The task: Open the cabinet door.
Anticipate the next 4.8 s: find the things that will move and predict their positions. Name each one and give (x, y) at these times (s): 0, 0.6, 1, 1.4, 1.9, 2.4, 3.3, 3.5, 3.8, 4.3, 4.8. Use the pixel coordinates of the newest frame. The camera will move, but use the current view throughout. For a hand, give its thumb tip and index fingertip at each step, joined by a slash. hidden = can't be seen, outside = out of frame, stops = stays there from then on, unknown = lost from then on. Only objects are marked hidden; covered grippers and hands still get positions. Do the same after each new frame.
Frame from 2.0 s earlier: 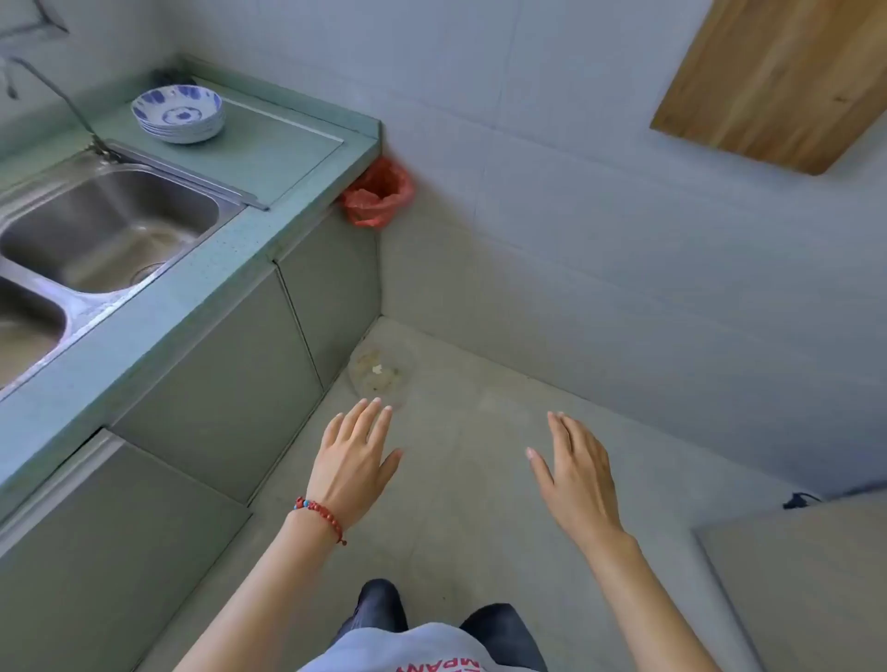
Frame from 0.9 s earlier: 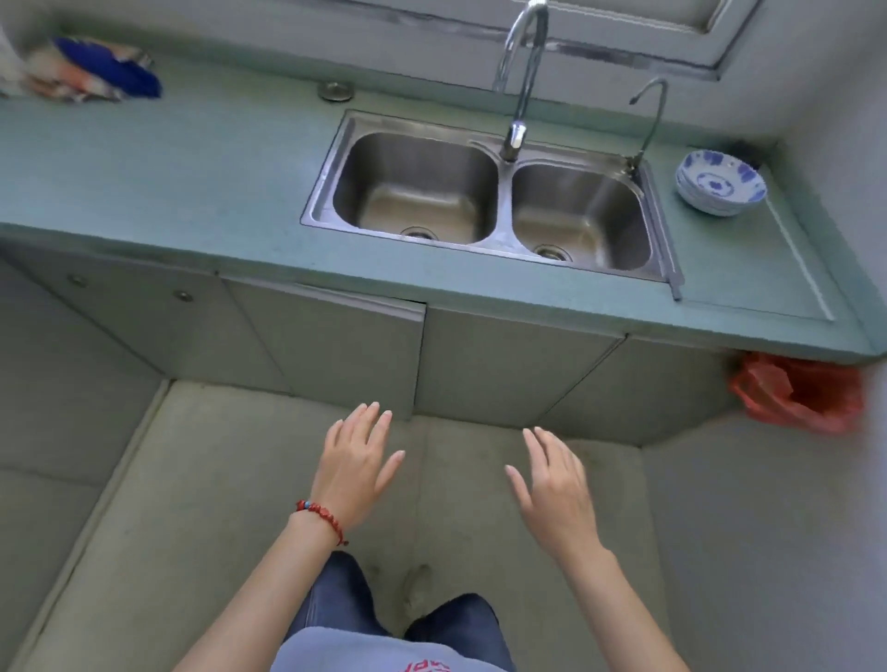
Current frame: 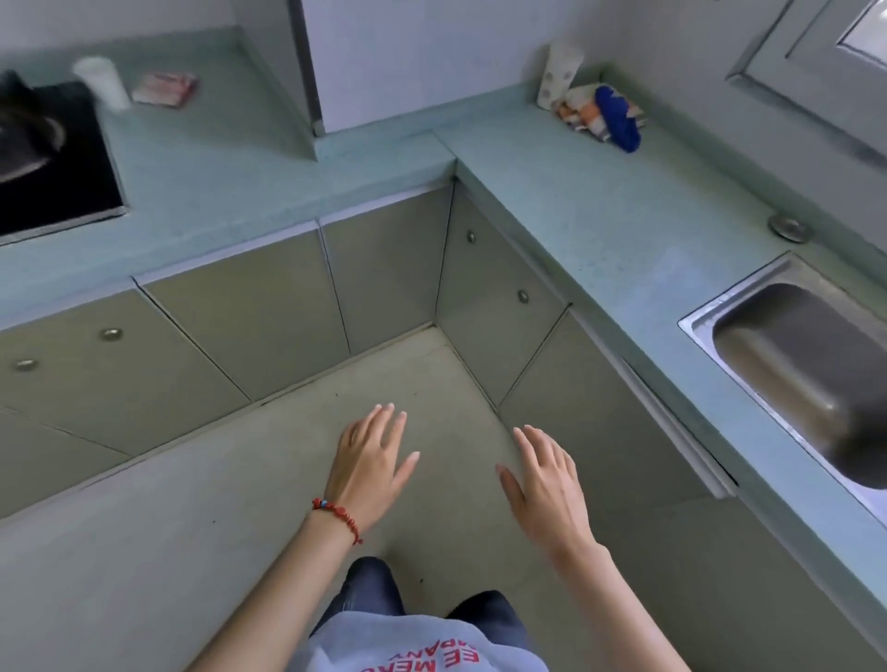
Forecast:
olive-green cabinet door: (388, 270) (388, 270) (388, 270) (388, 270) (388, 270) (388, 270) (416, 263) (423, 272) (426, 274) (433, 273) (448, 275)
left hand: (410, 453)/(393, 433) (324, 372)/(307, 365) (330, 293)/(312, 298) (322, 247)/(305, 263) (307, 241)/(294, 238) (298, 230)/(293, 236) (311, 249)/(303, 243) (315, 256)/(307, 255) (323, 257)/(311, 265) (321, 282)/(310, 286) (318, 297)/(305, 301)
right hand: (504, 450)/(517, 446) (390, 351)/(408, 355) (384, 275)/(394, 274) (369, 232)/(375, 233) (335, 218)/(340, 220) (331, 214)/(326, 204) (347, 236)/(347, 235) (356, 246)/(367, 249) (360, 251)/(374, 254) (381, 259)/(391, 261) (415, 269)/(419, 271)

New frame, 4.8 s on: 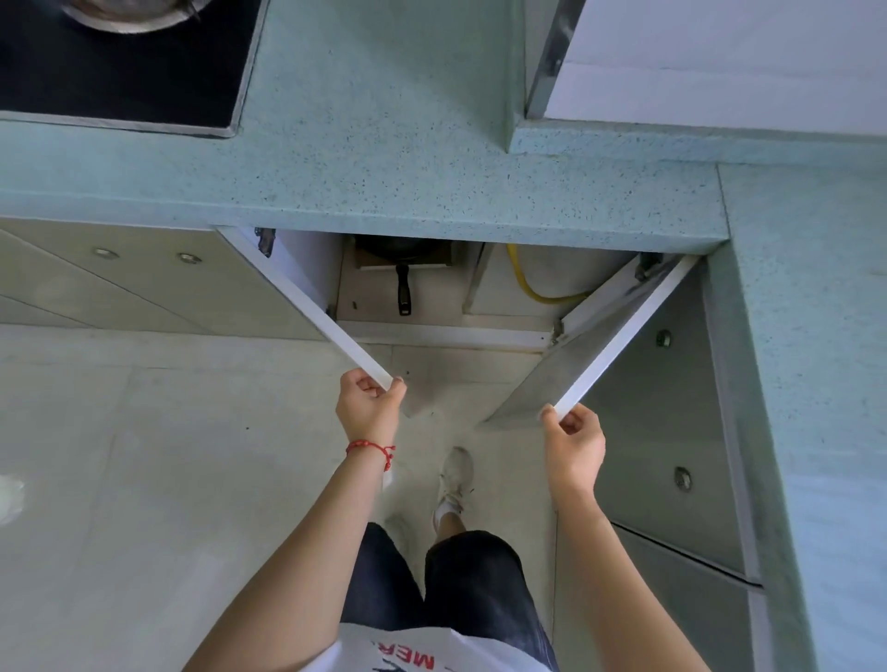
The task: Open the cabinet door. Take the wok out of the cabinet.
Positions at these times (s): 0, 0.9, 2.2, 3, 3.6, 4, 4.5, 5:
olive-green cabinet door: (316, 320) (305, 326) (285, 340) stops
olive-green cabinet door: (599, 355) (604, 374) (577, 364) stops
black long-handled wok: (403, 251) (403, 251) (403, 251) (403, 251) (403, 251) (403, 251) (403, 251) (380, 284)
left hand: (396, 376)/(378, 373) (338, 429)/(327, 424) (306, 501)/(287, 471) (357, 420)/(341, 398) (363, 366)/(352, 347) (383, 336)/(375, 326) (401, 314)/(391, 298) (407, 307)/(408, 306)
right hand: (550, 404)/(554, 407) (611, 463)/(614, 491) (464, 488)/(485, 458) (442, 399)/(450, 366) (423, 348)/(431, 326) (419, 328)/(425, 311) (415, 311)/(421, 295) (405, 293)/(411, 283)

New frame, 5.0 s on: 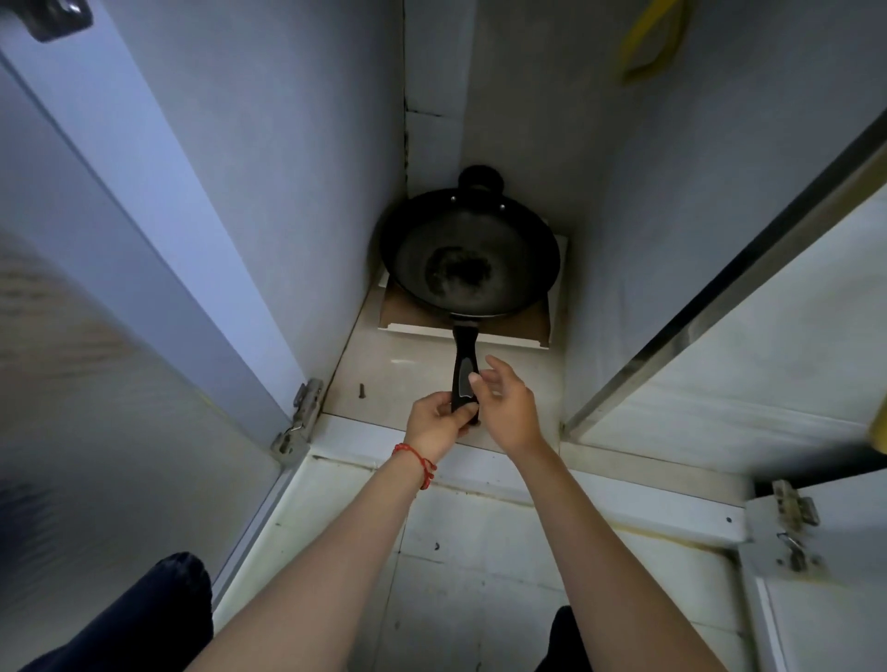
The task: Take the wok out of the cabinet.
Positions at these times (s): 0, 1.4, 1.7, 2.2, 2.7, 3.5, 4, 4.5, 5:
black long-handled wok: (470, 256) (464, 269) (465, 270) (464, 271) (469, 240) (536, 113) hidden hidden hidden
left hand: (471, 405)/(471, 404) (472, 377)/(473, 383) (472, 383)/(471, 390) (476, 381)/(474, 379) (486, 380)/(485, 375) (526, 578)/(529, 572) unknown
right hand: (475, 374)/(486, 355) (450, 410)/(445, 406) (446, 407)/(440, 413) (445, 401)/(442, 415) (451, 410)/(450, 419) outside unknown

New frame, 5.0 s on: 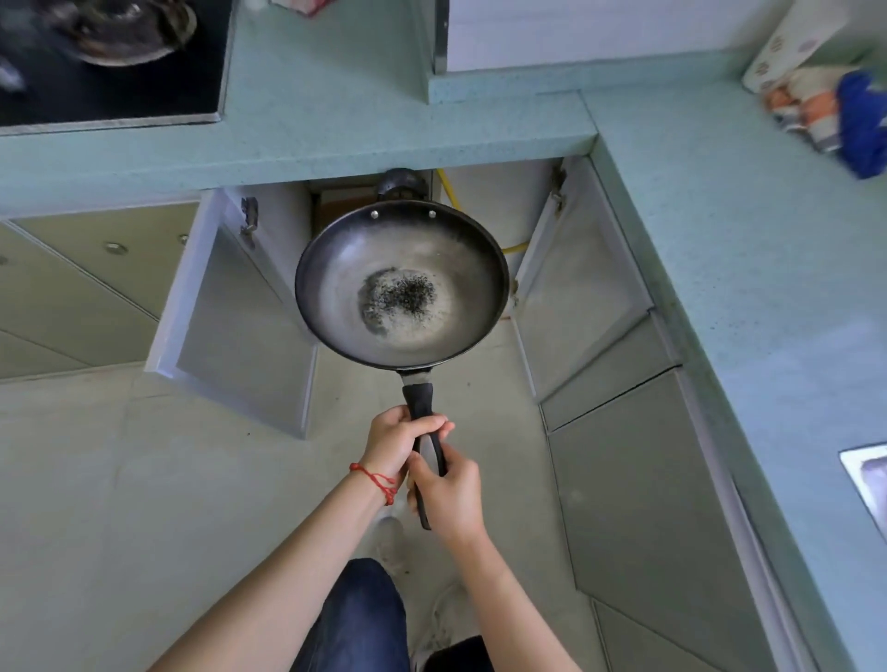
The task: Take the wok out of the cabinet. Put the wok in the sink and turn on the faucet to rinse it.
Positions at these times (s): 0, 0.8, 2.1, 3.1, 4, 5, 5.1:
black long-handled wok: (402, 285) (604, 234) outside outside outside outside outside
left hand: (442, 421)/(442, 420) (583, 421)/(589, 424) outside outside outside outside outside
right hand: (414, 458)/(418, 474) (543, 458)/(547, 481) outside outside outside outside outside

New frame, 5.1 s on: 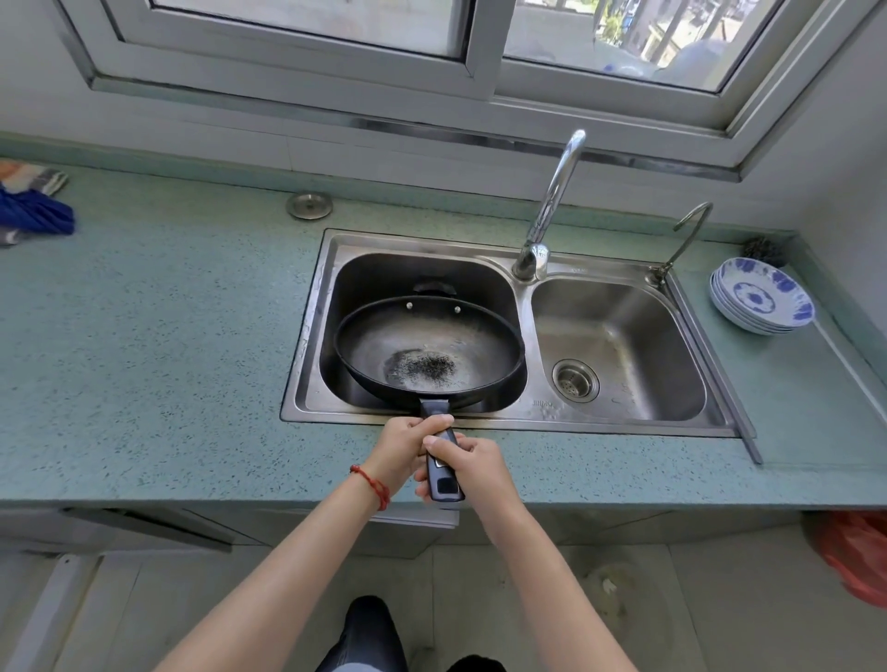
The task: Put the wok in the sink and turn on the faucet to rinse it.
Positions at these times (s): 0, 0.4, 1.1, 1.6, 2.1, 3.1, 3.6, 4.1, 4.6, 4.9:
black long-handled wok: (430, 351) (425, 351) (427, 350) (457, 345) (476, 328) (476, 329) (482, 328) (475, 335) (439, 346) (425, 349)
left hand: (452, 419)/(453, 434) (446, 413)/(445, 430) (440, 420)/(432, 431) (437, 423)/(433, 429) (452, 411)/(439, 419) (458, 413)/(441, 416) (464, 409)/(446, 415) (463, 416)/(443, 419) (430, 415)/(430, 430) (412, 404)/(424, 415)
right hand: (424, 443)/(423, 457) (418, 430)/(418, 446) (444, 406)/(441, 419) (510, 340)/(504, 339) (538, 281)/(532, 289) (547, 276)/(542, 282) (550, 267)/(544, 273) (545, 283)/(538, 288) (489, 378)/(479, 388) (427, 397)/(414, 429)

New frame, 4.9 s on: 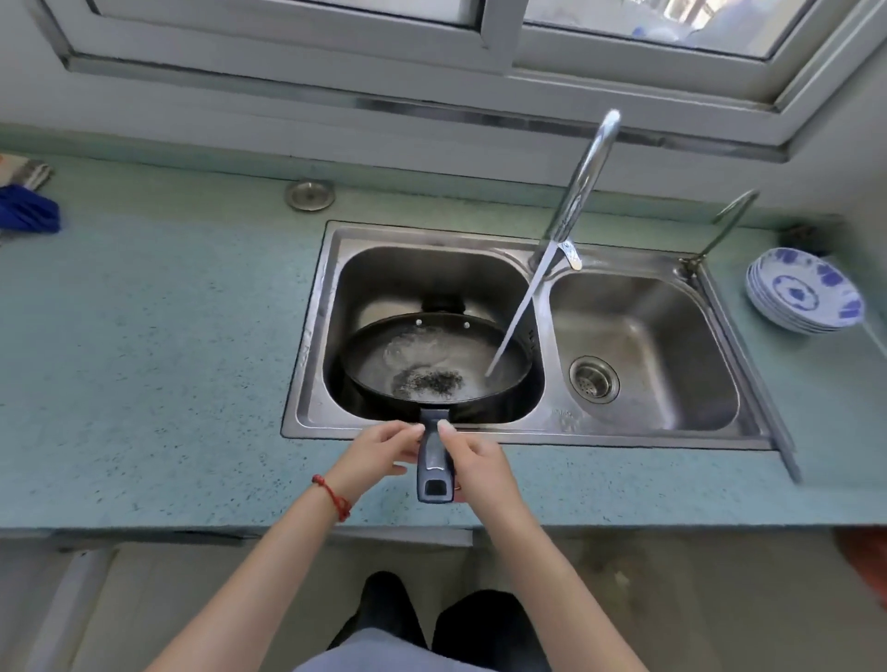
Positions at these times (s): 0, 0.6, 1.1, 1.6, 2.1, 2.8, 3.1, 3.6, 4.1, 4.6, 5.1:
black long-handled wok: (437, 364) (426, 361) (431, 352) (435, 344) (437, 333) (433, 334) (414, 319) (416, 309) (412, 295) (412, 277) (405, 270)
left hand: (422, 425)/(435, 435) (433, 419)/(428, 450) (459, 433)/(465, 461) (482, 458)/(484, 466) (491, 454)/(496, 455) (492, 457)/(492, 459) (483, 457)/(485, 460) (480, 461)/(485, 468) (491, 453)/(489, 458) (491, 443)/(489, 451) (493, 436)/(495, 447)
right hand: (438, 422)/(424, 454) (412, 440)/(410, 449) (433, 462)/(431, 474) (453, 506)/(467, 522) (468, 511)/(479, 527) (471, 515)/(484, 532) (468, 522)/(478, 519) (474, 520)/(471, 515) (480, 517)/(470, 501) (485, 523)/(471, 503) (485, 533)/(472, 523)

